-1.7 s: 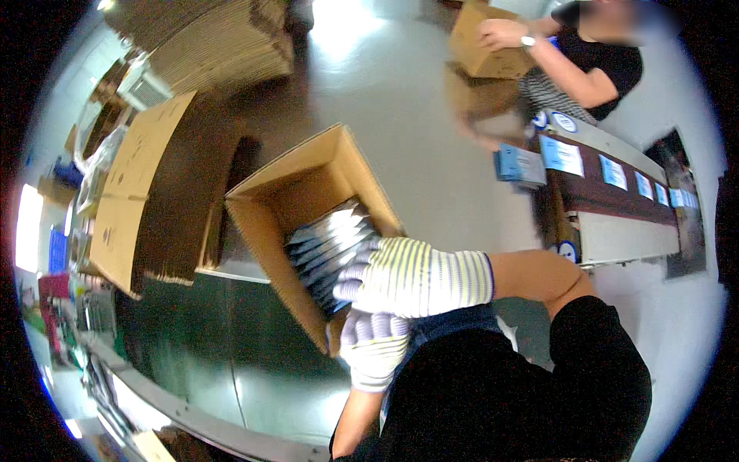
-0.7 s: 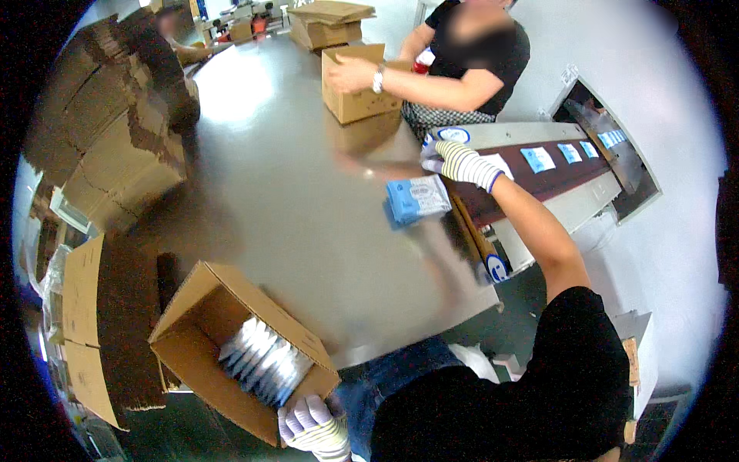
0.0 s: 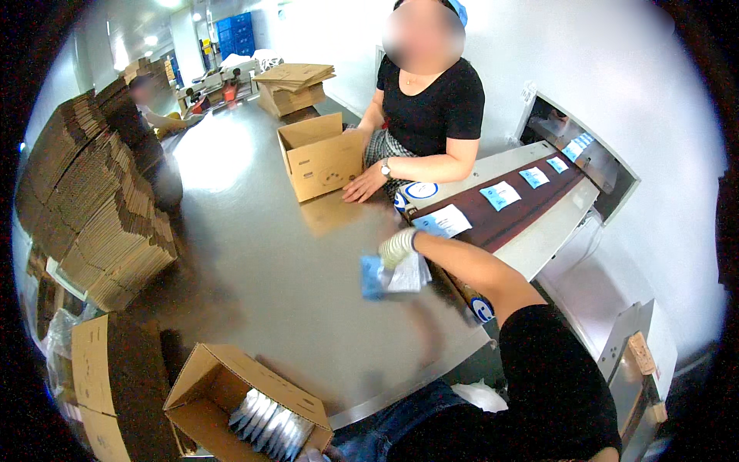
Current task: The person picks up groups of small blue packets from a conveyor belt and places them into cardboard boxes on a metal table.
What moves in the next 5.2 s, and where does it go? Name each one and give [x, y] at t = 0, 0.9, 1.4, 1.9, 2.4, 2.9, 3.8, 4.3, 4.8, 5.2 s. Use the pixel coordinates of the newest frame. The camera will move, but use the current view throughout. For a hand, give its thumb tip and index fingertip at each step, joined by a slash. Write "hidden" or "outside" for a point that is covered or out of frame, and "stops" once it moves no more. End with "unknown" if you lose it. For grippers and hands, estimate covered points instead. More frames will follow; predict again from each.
brown cardboard box: [245, 407] [233, 451] outside outside [208, 449] [175, 209] [161, 144] stops
brown cardboard box: [95, 390] [95, 390] [95, 390] [95, 390] [95, 390] [95, 390] [145, 427] [245, 425] [249, 396] [251, 392]
bunch of blue packets: [393, 275] [352, 356] [331, 372] [211, 435] [244, 388] hidden hidden hidden hidden hidden
left hand: [324, 444]/[312, 451] [324, 442]/[312, 448] [320, 445]/[306, 451] [338, 445]/[328, 446] [337, 451]/[327, 451] [264, 451]/[246, 442] outside outside [256, 453]/[261, 447] [260, 424]/[253, 400]
right hand: [389, 285]/[391, 271] [354, 373]/[348, 335] [347, 378]/[331, 353] [250, 429]/[200, 399] outside/[321, 443] [209, 299]/[194, 256] [284, 371]/[269, 312] [299, 380]/[274, 357] [247, 346]/[237, 366] [293, 396]/[278, 382]

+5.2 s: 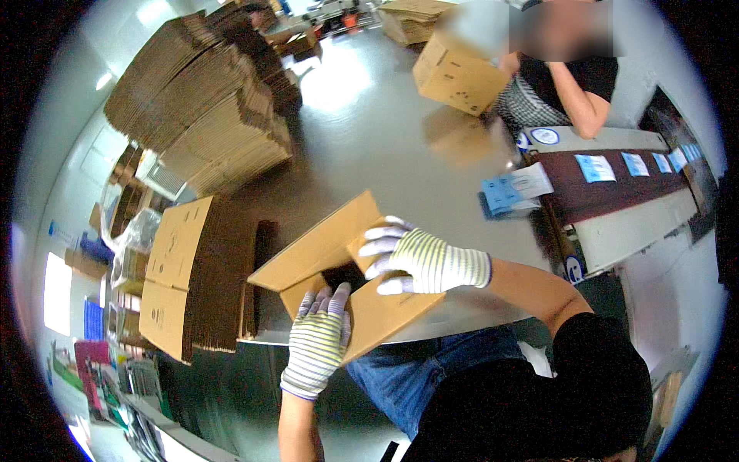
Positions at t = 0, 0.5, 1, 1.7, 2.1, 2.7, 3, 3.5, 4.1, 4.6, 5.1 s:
brown cardboard box: [346, 281] [307, 270] [356, 287] [349, 276] [339, 278] stops
left hand: [342, 315]/[345, 288] [261, 343]/[246, 325] [337, 341]/[345, 326] [351, 347]/[327, 348] [369, 338]/[346, 347] [361, 335]/[343, 348] [359, 336]/[345, 350] [348, 339]/[341, 347] [357, 335]/[342, 348] stops
right hand: [385, 293]/[375, 277] [396, 275]/[399, 221] [351, 318]/[356, 284] [369, 267]/[365, 224] [397, 290]/[386, 276] [396, 286]/[388, 277] stops

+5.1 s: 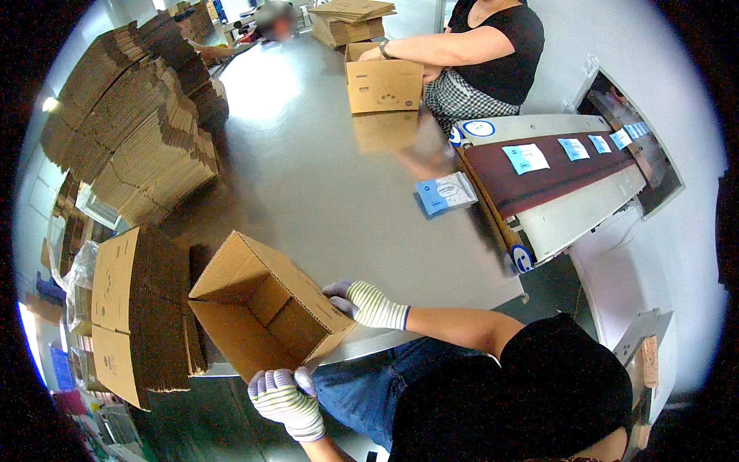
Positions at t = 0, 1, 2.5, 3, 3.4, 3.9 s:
brown cardboard box: [269, 310] [266, 312] [265, 307] [284, 310] [305, 306] [318, 306]
bunch of blue packets: [446, 193] [446, 193] [424, 275] [362, 280] [319, 348] [348, 340]
left hand: [301, 362]/[289, 378] [292, 364]/[288, 379] [301, 360]/[291, 376] [365, 366]/[345, 383] [391, 369]/[379, 377] [400, 368]/[391, 374]
right hand: [332, 300]/[326, 293] [330, 304]/[326, 297] [425, 286]/[414, 267] [371, 315]/[343, 284] [357, 340]/[330, 328] [344, 317]/[333, 312]

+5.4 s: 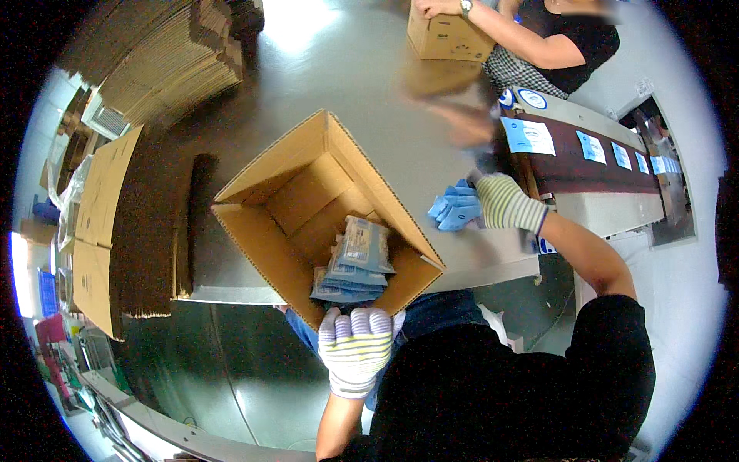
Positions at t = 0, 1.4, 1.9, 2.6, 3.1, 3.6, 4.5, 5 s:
brown cardboard box: [327, 219] [308, 224] [298, 234] [300, 234] [312, 224] [333, 213] [354, 203] [340, 204]
bunch of blue packets: [356, 263] [361, 272] [361, 273] [362, 273] [361, 271] [354, 277] [339, 266] [335, 280]
bunch of blue packets: [457, 207] [335, 230] [336, 233] [336, 234] [338, 230] [337, 228] [335, 223] [318, 231]
bunch of blue packets: hidden [490, 147] [490, 147] [490, 147] [460, 213] [288, 244] [295, 215] [283, 225]
left hand: [393, 308]/[374, 319] [384, 308]/[367, 318] [384, 309]/[362, 314] [385, 310]/[364, 316] [386, 307]/[368, 314] [394, 310]/[380, 317] [389, 303]/[373, 306] [382, 302]/[375, 297]
right hand: [481, 223]/[476, 187] [534, 108]/[528, 92] [519, 120]/[516, 109] [498, 129]/[498, 121] [465, 230]/[464, 192] [330, 240]/[272, 185] [377, 282]/[380, 258] [361, 278]/[313, 260]

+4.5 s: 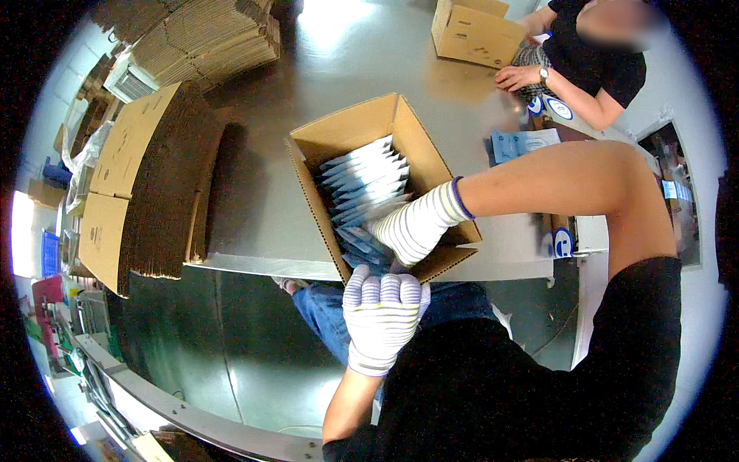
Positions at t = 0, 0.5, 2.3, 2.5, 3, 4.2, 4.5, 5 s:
brown cardboard box: [379, 191] [366, 191] outside stops
brown cardboard box: [118, 187] [118, 187] [113, 172] [110, 180] [116, 165] [375, 234] [372, 209] [325, 215]
bunch of blue packets: [369, 201] [353, 207] hidden hidden hidden hidden hidden hidden
left hand: [420, 281]/[406, 281] [414, 280]/[411, 272] [134, 247]/[103, 244] [130, 252]/[96, 255] [139, 248]/[119, 230] [305, 362]/[302, 301] [288, 266]/[290, 243] [342, 245]/[330, 221]
right hand: [404, 265]/[409, 241] [389, 257]/[342, 236] [386, 227]/[378, 205] [387, 226]/[380, 203] [386, 226]/[381, 204] [365, 272]/[378, 250] [396, 210]/[371, 195] [414, 255]/[377, 204]

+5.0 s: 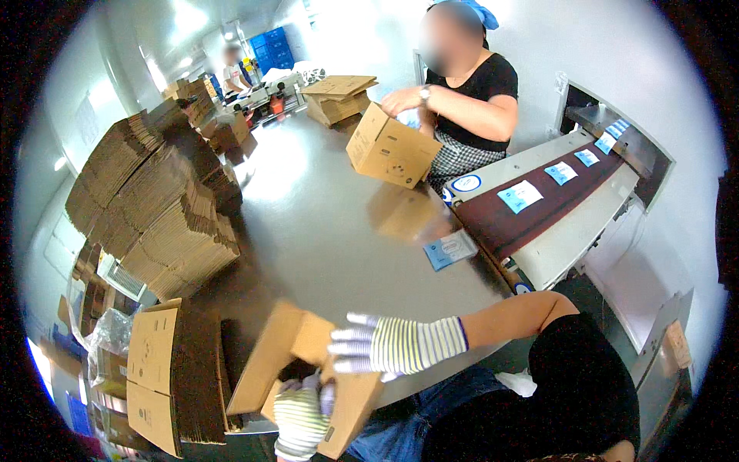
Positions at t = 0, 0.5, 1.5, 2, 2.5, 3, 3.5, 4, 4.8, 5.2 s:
brown cardboard box: [306, 379] [317, 358] [311, 370] [310, 372] [307, 370] [305, 370] [301, 371] [305, 365] stops
left hand: [328, 393]/[315, 380] [330, 414]/[324, 393] [317, 424]/[314, 420] [325, 415]/[321, 410] [318, 411]/[318, 408] [310, 416]/[312, 414] [310, 420]/[313, 418] [310, 416]/[315, 419] [319, 411]/[318, 410] [343, 410]/[323, 406]
right hand: [386, 380]/[335, 362] [317, 379]/[311, 334] [319, 344]/[322, 342] [329, 329]/[336, 333] [323, 333]/[330, 336] [313, 341]/[319, 347] [304, 343]/[306, 343] [363, 366]/[358, 350] [386, 339]/[384, 332] [419, 237]/[420, 231]

